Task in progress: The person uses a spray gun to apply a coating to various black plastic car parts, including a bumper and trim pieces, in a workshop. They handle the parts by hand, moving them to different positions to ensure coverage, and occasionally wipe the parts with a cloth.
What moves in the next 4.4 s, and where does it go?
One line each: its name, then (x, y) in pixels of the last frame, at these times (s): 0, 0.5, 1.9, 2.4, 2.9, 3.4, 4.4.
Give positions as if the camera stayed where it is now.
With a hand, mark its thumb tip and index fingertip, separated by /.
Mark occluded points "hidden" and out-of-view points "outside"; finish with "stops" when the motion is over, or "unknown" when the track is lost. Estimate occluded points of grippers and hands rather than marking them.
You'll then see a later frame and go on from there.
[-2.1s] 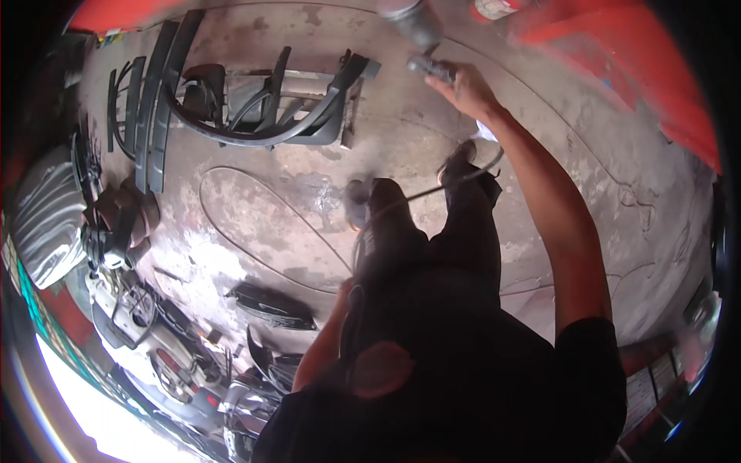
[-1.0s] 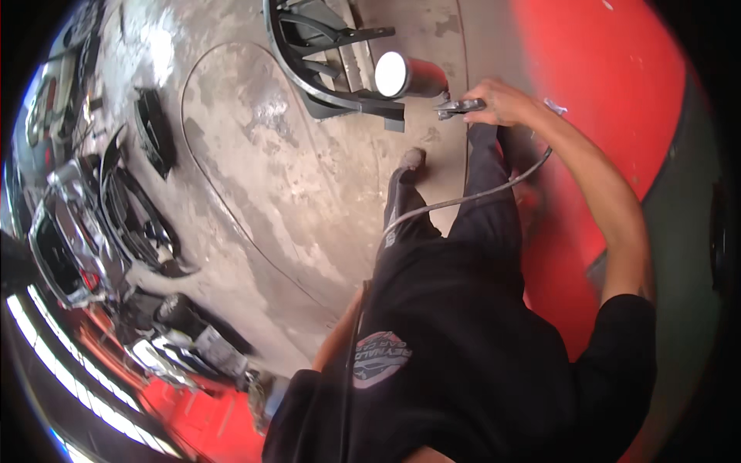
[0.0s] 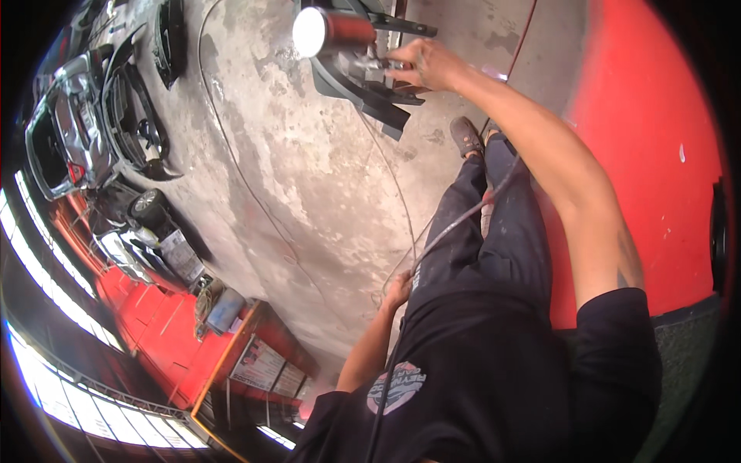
metal spray gun with paint cup: (361, 53) (370, 73) outside hidden outside hidden (309, 69)
long air hose: (446, 231) (451, 212) (467, 160) (465, 119) (494, 117) (488, 102) (473, 204)
left hand: (414, 276)/(416, 271) (422, 267)/(421, 273) (439, 250)/(436, 259) (443, 249)/(440, 258) (453, 238)/(445, 251) (461, 232)/(459, 239) (443, 259)/(438, 258)
right hand: (394, 75)/(395, 62) (401, 82)/(402, 69) outside unknown

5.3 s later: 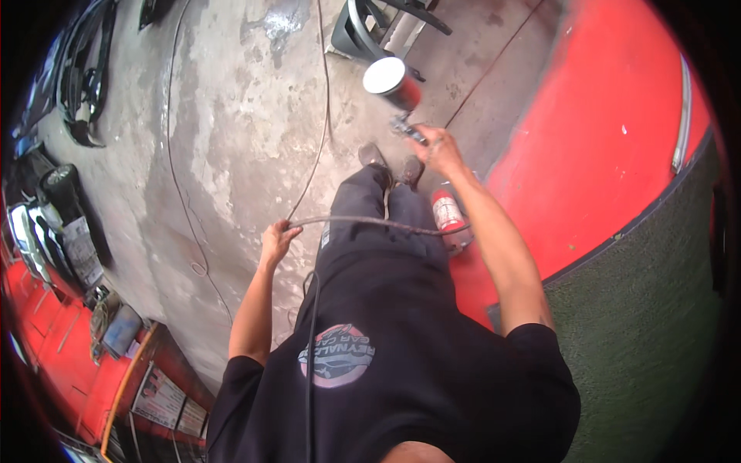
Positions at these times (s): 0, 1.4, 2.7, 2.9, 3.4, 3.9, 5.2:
metal spray gun with paint cup: (401, 113) outside hidden hidden hidden hidden hidden
long air hose: (365, 220) (148, 100) hidden hidden hidden hidden hidden
left hand: (302, 230)/(291, 229) (109, 62)/(105, 55) unknown
right hand: (412, 142)/(413, 130) outside unknown

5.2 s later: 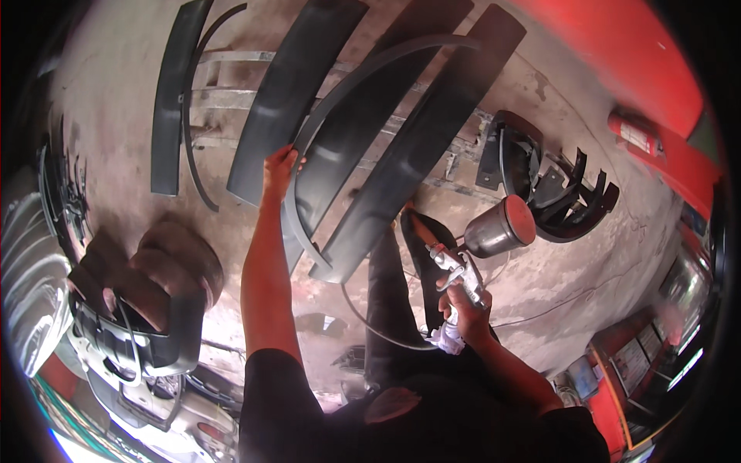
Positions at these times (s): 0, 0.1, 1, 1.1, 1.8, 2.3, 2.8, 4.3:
metal spray gun with paint cup: (468, 262) (466, 262) (455, 240) (454, 240) (449, 236) (451, 239) (450, 235) (506, 193)
long air hose: (376, 331) (375, 330) (359, 326) (357, 325) (359, 325) (361, 327) (362, 330) (392, 310)
thin curved black trim strip: (324, 109) (322, 111) (315, 121) stops
thin curved black trim strip: (188, 102) (188, 102) (185, 105) (181, 109) (151, 81) (187, 71) (166, 139) (190, 187)
left hand: (297, 152)/(299, 146) (297, 152)/(297, 145) (194, 137)/(186, 135) (189, 138)/(184, 136) (155, 111)/(147, 92) (192, 97)/(183, 84) (203, 173)/(192, 170) (215, 206)/(197, 205)
right hand: (453, 289)/(448, 285) (452, 288)/(447, 282) (446, 269)/(445, 255) (445, 269)/(443, 260) (439, 268)/(436, 254) (441, 267)/(436, 256) (443, 265)/(438, 253) (484, 213)/(481, 207)

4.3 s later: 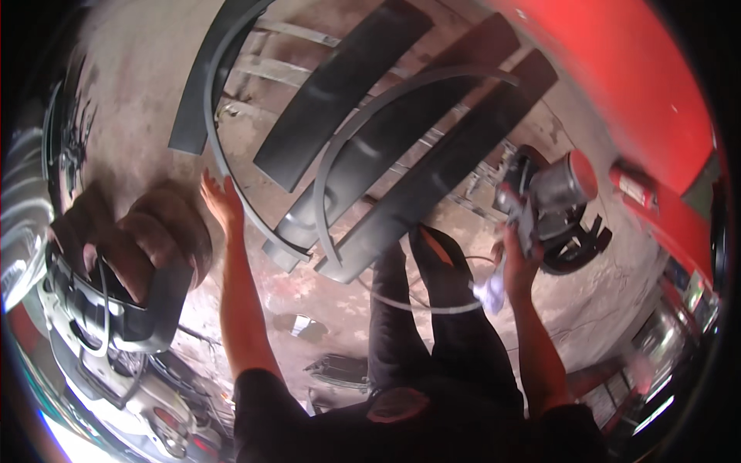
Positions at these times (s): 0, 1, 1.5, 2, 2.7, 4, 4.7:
metal spray gun with paint cup: (530, 211) (575, 136) (476, 146) (592, 101) (348, 262) (565, 96) (398, 270)
long air hose: (411, 308) (494, 291) (496, 312) (530, 290) (517, 308) (523, 301) (488, 331)
left hand: (232, 178)/(213, 173) (438, 320)/(437, 308) (449, 334)/(445, 327) (493, 319)/(492, 309) (497, 327)/(493, 321) (495, 333)/(493, 322) (462, 343)/(457, 335)
right hand: (510, 225)/(506, 221) (558, 141)/(558, 143) (484, 174)/(482, 165) (573, 105)/(578, 111) (386, 273)/(381, 258) (543, 106)/(553, 115) (416, 293)/(408, 275)

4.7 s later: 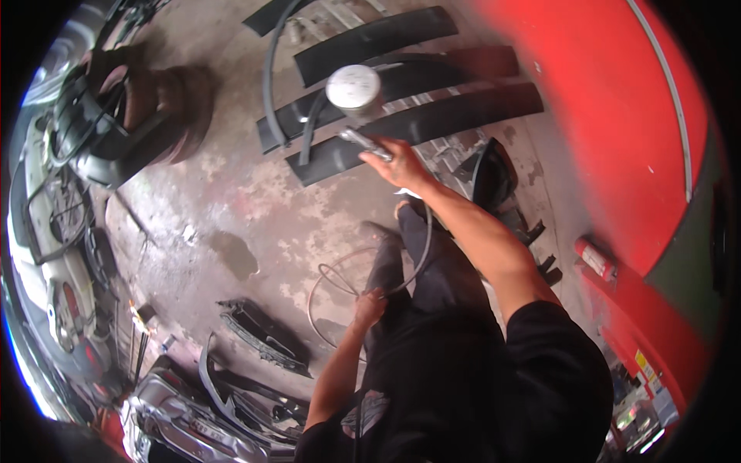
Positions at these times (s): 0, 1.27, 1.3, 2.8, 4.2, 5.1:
metal spray gun with paint cup: (359, 127) (309, 297) (306, 300) (477, 163) (462, 183) (468, 180)
long air hose: (417, 270) (295, 359) (301, 359) (430, 207) (448, 161) (454, 156)
left hand: (384, 301)/(382, 292) (239, 298)/(275, 288) (234, 299)/(276, 287) (421, 104)/(413, 106) (497, 70)/(500, 49) (503, 61)/(516, 56)
right hand: (365, 155)/(365, 139) (340, 313)/(315, 293) (339, 315)/(314, 295) (457, 181)/(468, 165) (456, 185)/(455, 178) (456, 180)/(467, 170)

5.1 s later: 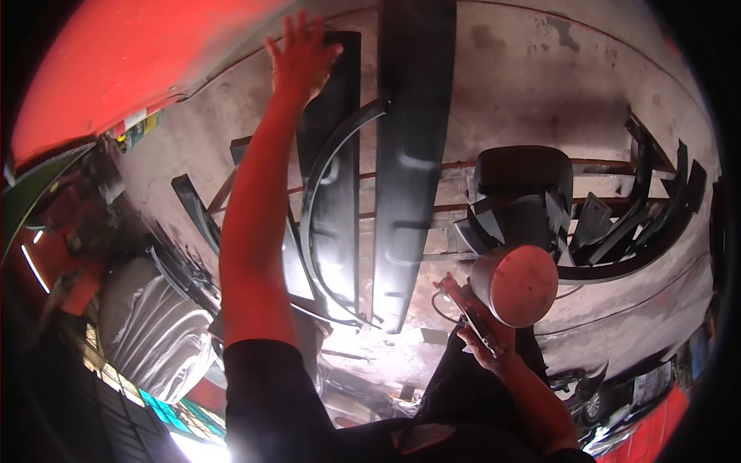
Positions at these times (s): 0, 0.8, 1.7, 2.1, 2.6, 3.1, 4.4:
metal spray gun with paint cup: (477, 306) (484, 298) (482, 293) (480, 292) (408, 144) (395, 135) (407, 143)
left hand: (327, 50)/(317, 22) (336, 68)/(287, 43) (313, 73)/(260, 67) (351, 76)/(306, 45) (333, 92)/(325, 66) (367, 107)/(351, 73) (345, 70)/(351, 44)
right hand: (459, 332)/(465, 302) (462, 331)/(470, 300) (466, 326)/(477, 291) (462, 320)/(471, 288) (386, 186)/(394, 159) (380, 169)/(385, 147) (390, 172)/(400, 150)

